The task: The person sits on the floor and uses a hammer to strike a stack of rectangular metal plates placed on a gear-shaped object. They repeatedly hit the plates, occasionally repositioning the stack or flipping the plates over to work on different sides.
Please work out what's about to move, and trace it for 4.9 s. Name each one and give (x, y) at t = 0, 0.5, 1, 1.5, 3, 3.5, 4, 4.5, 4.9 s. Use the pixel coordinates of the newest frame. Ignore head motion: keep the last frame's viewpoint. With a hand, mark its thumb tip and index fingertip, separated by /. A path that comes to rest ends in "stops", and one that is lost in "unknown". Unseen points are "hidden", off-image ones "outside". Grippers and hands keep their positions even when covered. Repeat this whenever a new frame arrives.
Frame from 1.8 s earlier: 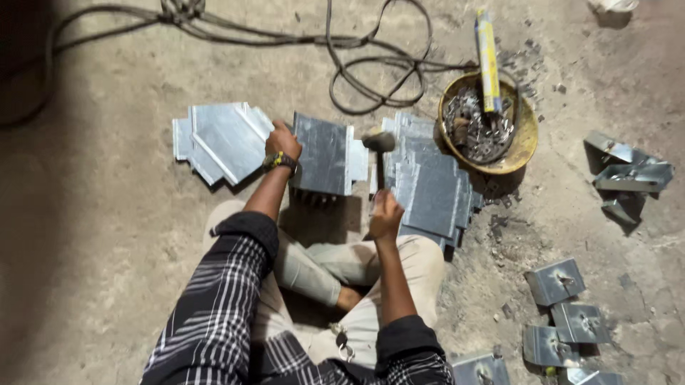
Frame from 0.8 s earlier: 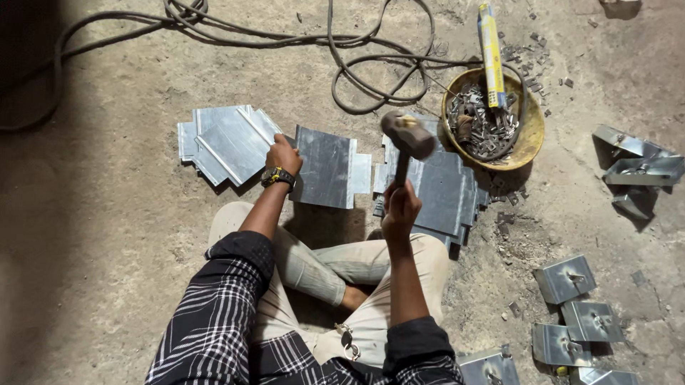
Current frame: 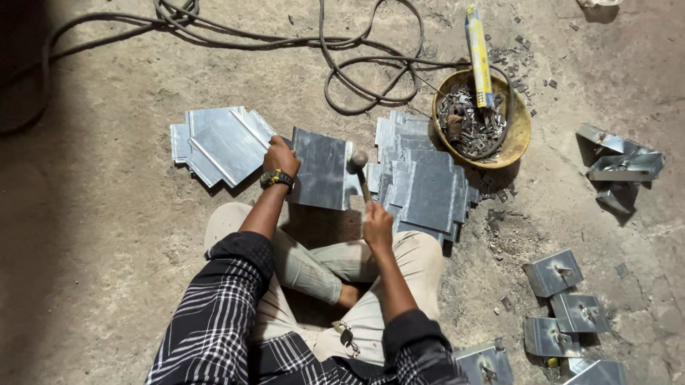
hammer with wooden handle: (361, 174) (373, 168) (363, 171) (418, 158) (376, 156) (363, 166) (377, 169) (372, 170) (374, 164)
rectangular metal plate with tabs: (319, 170) (320, 174) (320, 166) (317, 195) (315, 185) (315, 186) (316, 183) stops
left hand: (293, 154)/(272, 142) (295, 152)/(275, 140) (297, 154)/(279, 143) (290, 179)/(274, 169) (290, 172)/(274, 162) (289, 170)/(274, 163) (291, 167)/(275, 159) stops
right hand: (371, 200)/(367, 207) (376, 199)/(371, 206) (369, 204)/(368, 211) (413, 193)/(397, 200) (379, 193)/(374, 201) (373, 195)/(371, 204) (376, 198)/(374, 206) (375, 199)/(370, 203) (379, 201)/(374, 199)

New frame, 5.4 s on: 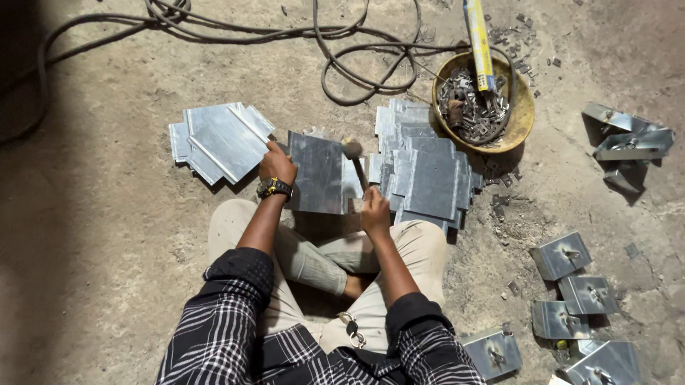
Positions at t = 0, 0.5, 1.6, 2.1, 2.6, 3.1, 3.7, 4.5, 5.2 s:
hammer with wooden handle: (356, 164) (364, 164) (368, 164) (369, 152) (354, 152) (361, 155) (357, 161) (357, 158) (360, 171)
rectangular metal plate with tabs: (316, 173) (313, 168) (308, 167) (297, 162) (297, 160) stops
left hand: (292, 161)/(274, 151) (286, 153)/(271, 145) (284, 154)/(267, 146) (270, 147)/(255, 138) (271, 149)/(256, 140) (271, 150)/(255, 138) (267, 141)/(253, 133) stops

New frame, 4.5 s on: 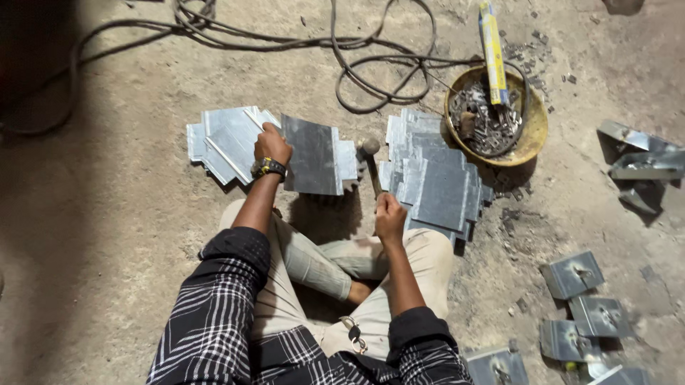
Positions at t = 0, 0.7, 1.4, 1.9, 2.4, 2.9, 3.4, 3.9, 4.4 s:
hammer with wooden handle: (370, 163) (373, 176) (417, 173) (389, 168) (422, 143) (427, 137) (362, 170) (401, 148) (419, 137)
rectangular metal plate with tabs: (310, 156) (314, 160) (324, 168) (326, 169) (325, 181) (327, 174) (324, 170) (325, 164) (325, 157)
left hand: (284, 142)/(271, 133) (285, 139)/(272, 132) (279, 183)/(283, 174) (337, 197)/(330, 143) (320, 213)/(331, 161) (330, 205)/(330, 155) (328, 201)/(327, 150) (324, 197)/(331, 149) (326, 190)/(332, 145)
right hand: (381, 197)/(378, 202) (382, 201)/(385, 201) (415, 201)/(409, 209) (391, 200)/(394, 192) (400, 182)/(417, 162) (414, 179)/(425, 159) (376, 187)/(381, 166) (389, 184)/(399, 165) (399, 187)/(412, 169)

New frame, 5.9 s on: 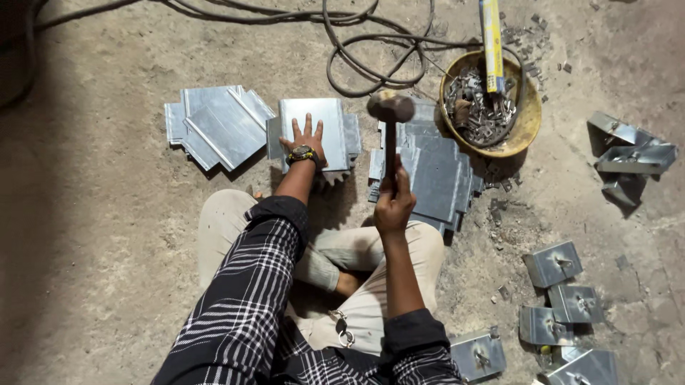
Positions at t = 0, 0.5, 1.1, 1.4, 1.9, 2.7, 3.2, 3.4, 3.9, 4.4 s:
hammer with wooden handle: (391, 126) (388, 144) (356, 162) (394, 153) (375, 168) (380, 148) (371, 165) (359, 172) (407, 116) (390, 118)
rectangular metal plate with tabs: (312, 136) (314, 136) (311, 132) (314, 137) (314, 136) (312, 141) (314, 147) (314, 152) (314, 165) (314, 164)
left hand: (329, 170)/(321, 121) (326, 165)/(321, 121) (329, 166)/(320, 121) (326, 165)/(320, 121) (326, 162)/(320, 121) (323, 177)/(322, 129) (325, 179)/(324, 132) (324, 187)/(323, 139) (320, 202)/(325, 153) (320, 202)/(324, 153)
right hand: (386, 187)/(393, 165) (384, 197)/(392, 176) (367, 198)/(371, 177) (385, 203)/(393, 184) (375, 209)/(378, 189) (383, 200)/(386, 183) (376, 210)/(377, 194) (371, 204)/(373, 188) (391, 169)/(401, 154) (388, 174)/(392, 156)

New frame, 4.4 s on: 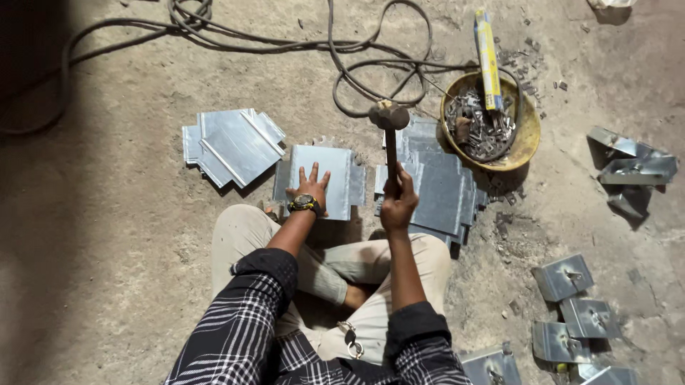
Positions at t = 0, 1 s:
hammer with wooden handle: (390, 135) (384, 149)

